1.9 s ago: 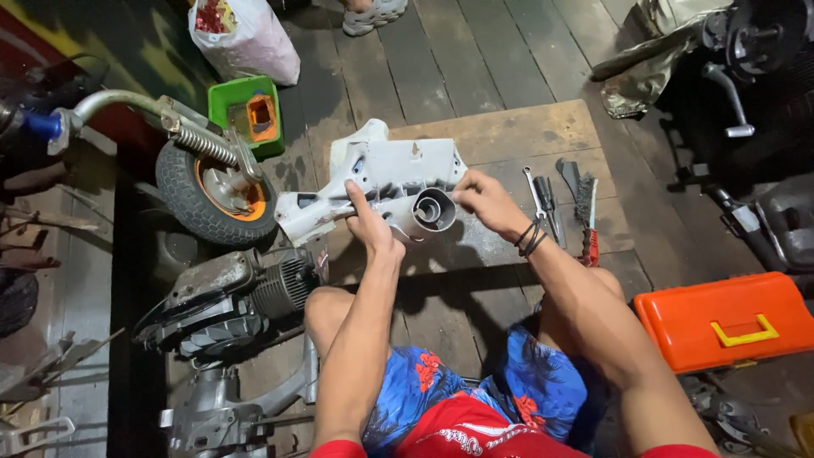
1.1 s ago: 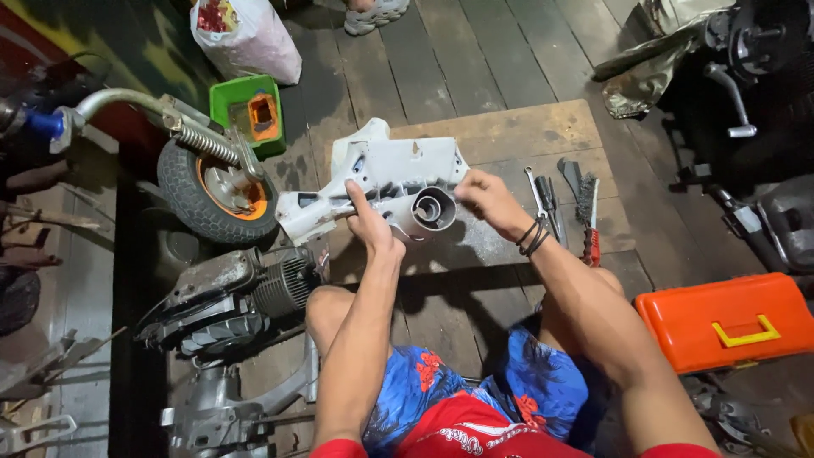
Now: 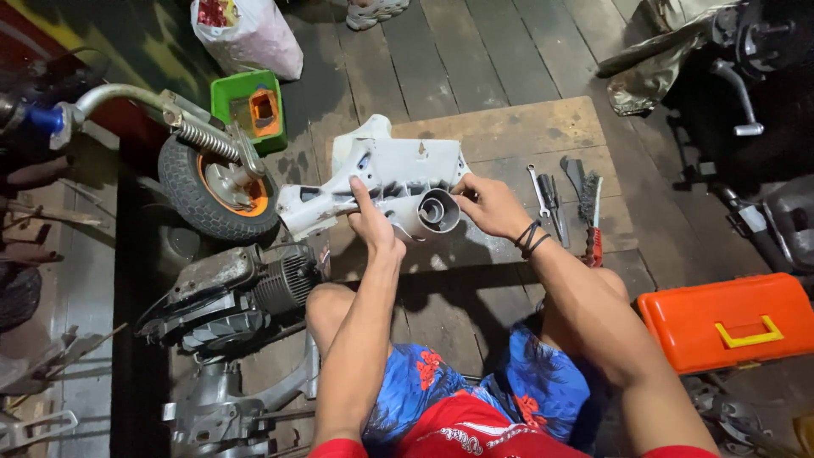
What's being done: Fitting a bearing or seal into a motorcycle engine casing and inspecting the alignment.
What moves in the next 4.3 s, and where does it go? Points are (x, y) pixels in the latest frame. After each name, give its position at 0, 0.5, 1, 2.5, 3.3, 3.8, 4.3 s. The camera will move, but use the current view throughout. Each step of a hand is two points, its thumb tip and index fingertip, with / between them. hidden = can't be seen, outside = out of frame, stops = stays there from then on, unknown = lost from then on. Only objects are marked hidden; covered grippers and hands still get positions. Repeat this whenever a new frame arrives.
left hand: (358, 169)/(373, 192) (360, 169)/(375, 196) (356, 170)/(372, 196) (353, 170)/(371, 194) (351, 166)/(367, 196) (353, 168)/(369, 194) (376, 172)/(382, 192)

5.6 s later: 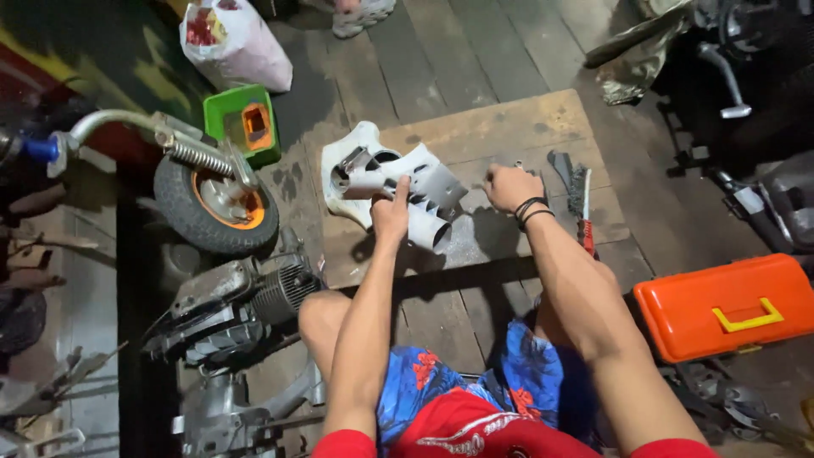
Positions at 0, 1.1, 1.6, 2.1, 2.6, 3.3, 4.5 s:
white-grey metal casing with round tube opening: (410, 191) (424, 182) (423, 191) stops
small thin metal tool: (481, 186) (497, 152) (483, 194) (485, 190) (471, 206) stops
right hand: (490, 186)/(497, 189) (507, 160)/(509, 159) (490, 195)/(500, 196) (494, 190)/(504, 192) (481, 208)/(482, 188) (477, 207)/(479, 196) (476, 204)/(479, 199)

